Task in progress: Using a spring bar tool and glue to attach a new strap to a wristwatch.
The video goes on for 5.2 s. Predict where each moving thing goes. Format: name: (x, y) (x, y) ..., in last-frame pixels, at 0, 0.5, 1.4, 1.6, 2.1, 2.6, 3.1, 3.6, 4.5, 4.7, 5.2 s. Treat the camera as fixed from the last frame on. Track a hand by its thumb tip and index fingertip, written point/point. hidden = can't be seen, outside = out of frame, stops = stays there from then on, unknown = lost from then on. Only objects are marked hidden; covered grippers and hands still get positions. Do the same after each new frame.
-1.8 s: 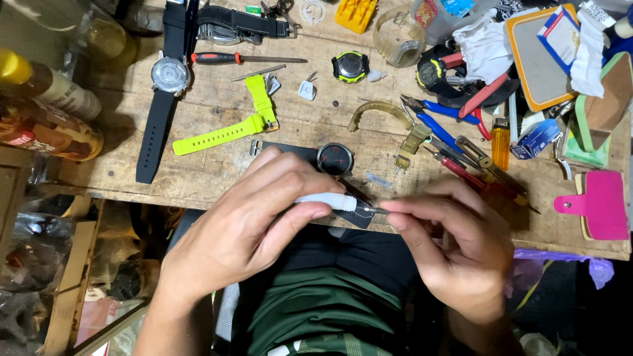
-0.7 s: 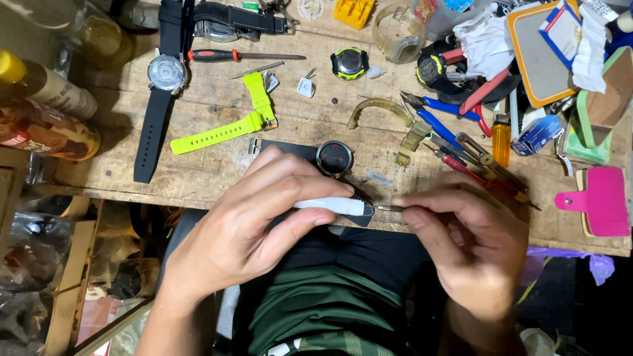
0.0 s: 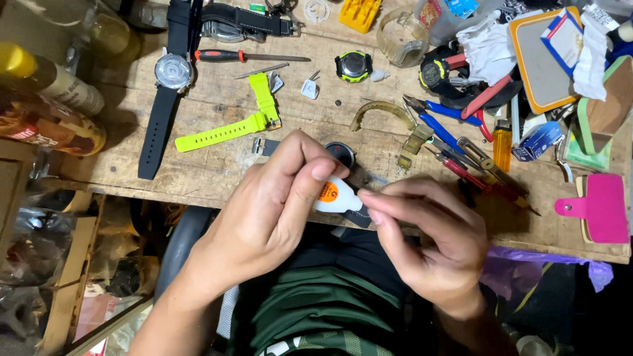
small white glue bottle with orange label: (334, 196) (343, 192) (334, 206) (338, 199) (334, 194) (264, 137) (241, 111) (244, 117) stops
thin metal spring bar tool: hidden hidden (360, 210) (367, 201) (378, 198) (398, 188) (403, 176) (408, 174) (435, 216) (434, 222) (430, 222)
black strap with white stitching and red end: (357, 217) (357, 217) (357, 217) (357, 217) (357, 217) (357, 217) (357, 217) (347, 178) (424, 253) (419, 269) (414, 274)
left hand: (322, 166)/(330, 177) (333, 168)/(333, 177) (317, 172)/(333, 186) (321, 170)/(332, 184) (315, 169)/(325, 174) (246, 119)/(248, 124) (244, 111)/(233, 95) (328, 183)/(304, 165) (372, 216)/(377, 190) (373, 224)/(384, 198) (377, 233)/(388, 208)
right hand: (378, 202)/(364, 196) (379, 200)/(382, 195) (358, 214)/(365, 214) (368, 205)/(381, 202) (387, 200)/(387, 197) (421, 197)/(425, 185) (426, 178)/(429, 175) (433, 177)/(440, 176) (470, 224)/(472, 214) (469, 230)/(473, 222) (462, 228)/(465, 218)

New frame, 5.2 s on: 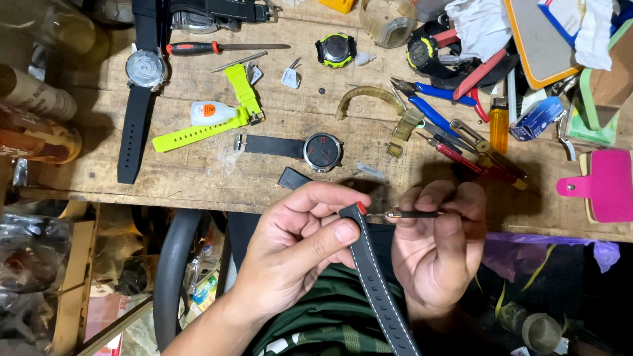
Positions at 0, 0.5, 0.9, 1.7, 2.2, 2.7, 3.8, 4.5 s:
thin metal spring bar tool: (412, 214) (411, 212) (405, 212) (405, 230) (407, 232) (406, 235) (403, 174) (408, 173)
black strap with white stitching and red end: (375, 280) (383, 278) (386, 280) (358, 291) (354, 291) (353, 293) (375, 232) (386, 230)
left hand: (353, 230)/(366, 202) (358, 231)/(368, 203) (355, 234)/(362, 205) (348, 246)/(366, 223) (347, 247)/(366, 221) (345, 248)/(366, 225) (354, 226)/(353, 199) (360, 230)/(355, 204)
right hand: (445, 218)/(449, 207) (442, 214)/(444, 208) (437, 216)/(442, 207) (435, 235)/(438, 226) (439, 238)/(437, 231) (440, 240)/(445, 233) (424, 176)/(420, 173) (378, 229)/(383, 212)

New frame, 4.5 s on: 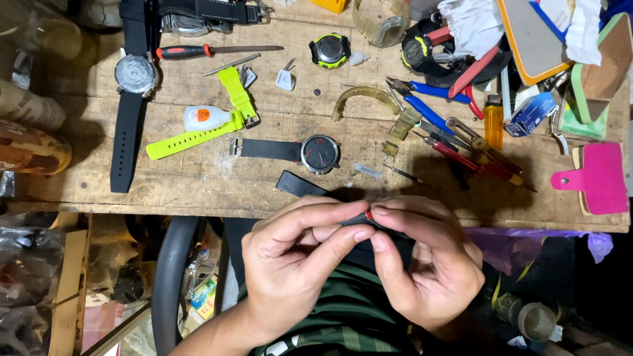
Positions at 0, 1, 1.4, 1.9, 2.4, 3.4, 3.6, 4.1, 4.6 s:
black strap with white stitching and red end: (391, 233) (372, 227) (373, 235) (392, 242) (390, 244) (400, 250) (402, 248) (402, 247) (461, 288)
left hand: (364, 233)/(357, 207) (375, 243)/(369, 220) (378, 252)/(372, 232) (392, 264)/(386, 234) (384, 259)/(380, 236) (379, 263)/(385, 248) (377, 260)/(384, 245) (379, 261)/(386, 244) outside/(428, 347)
right hand: (381, 231)/(386, 213) (390, 245)/(380, 225) (395, 245)/(382, 230) (415, 251)/(408, 236) (409, 254)/(410, 236) (407, 270)/(406, 255) (405, 268)/(403, 253) (406, 268)/(400, 254) (448, 334)/(447, 317)

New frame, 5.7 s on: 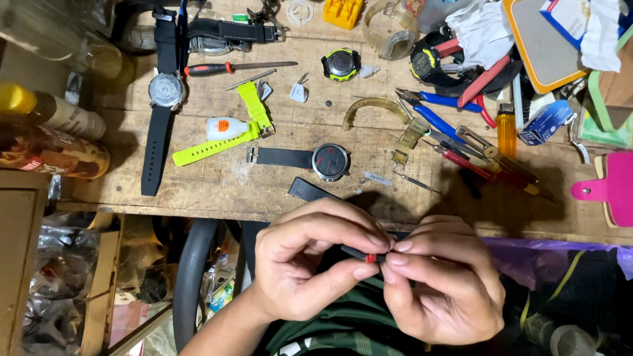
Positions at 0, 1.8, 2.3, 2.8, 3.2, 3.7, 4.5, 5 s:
black strap with white stitching and red end: (372, 257) hidden hidden (441, 271) (396, 231) (390, 193) (371, 159) (366, 156)

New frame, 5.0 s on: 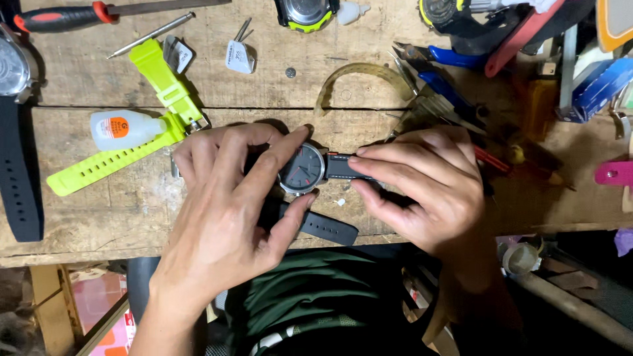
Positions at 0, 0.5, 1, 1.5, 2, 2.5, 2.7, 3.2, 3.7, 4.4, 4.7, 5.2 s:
black strap with white stitching and red end: (346, 166) (342, 166) (341, 165) (342, 166) (341, 166) (341, 165) (341, 165) (341, 164) (341, 164) (346, 163) (352, 165) (368, 168)
left hand: (312, 196)/(302, 129) (312, 194)/(302, 130) (311, 191)/(303, 129) (313, 189)/(307, 129) (314, 187)/(308, 131) (315, 187)/(307, 128) (315, 187)/(307, 128) (315, 189)/(307, 129) (316, 190)/(308, 128) (319, 197)/(299, 124) (285, 206)/(260, 143) (208, 211)/(185, 196)
right hand: (350, 174)/(353, 165) (347, 172)/(350, 162) (347, 168)/(351, 160) (349, 169)/(353, 161) (347, 168)/(353, 162) (347, 168)/(355, 162) (348, 168)/(354, 160) (347, 166)/(354, 158) (348, 169)/(356, 158) (346, 173)/(355, 154) (368, 170)/(371, 163) (393, 165)/(387, 162)

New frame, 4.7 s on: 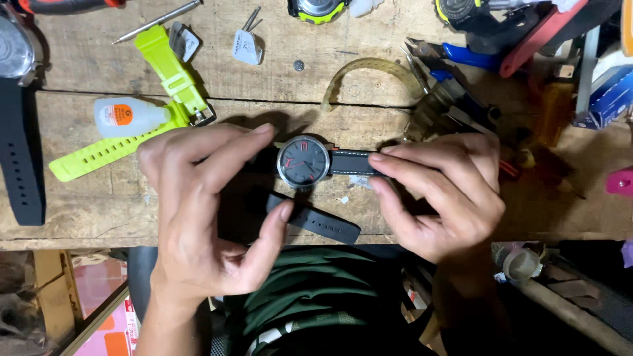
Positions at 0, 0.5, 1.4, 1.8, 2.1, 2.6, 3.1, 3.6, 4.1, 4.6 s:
black strap with white stitching and red end: (356, 163) (372, 166) (376, 167) (377, 167) (375, 168) (375, 171) (383, 176) stops
plain black rubber strap piece: (314, 221) (314, 221) (314, 221) (314, 221) (314, 221) (314, 221) (308, 218) (308, 249) (300, 248) (283, 270)
left hand: (286, 202)/(262, 137) (207, 204)/(183, 188) (224, 189)/(214, 168) (230, 189)/(220, 169) (188, 216)/(185, 202) (260, 229)/(232, 204) (265, 233)/(250, 216) (276, 280)/(256, 236) (256, 265)/(242, 258) (262, 296)/(282, 253)
right hand: (371, 169)/(375, 162) (398, 165)/(391, 161) (404, 160)/(399, 162) (404, 158)/(400, 161) (402, 161)/(400, 161) (411, 164)/(405, 168) (294, 241)/(303, 213) (300, 276)/(321, 260) (320, 289)/(318, 278) (293, 306)/(308, 298)

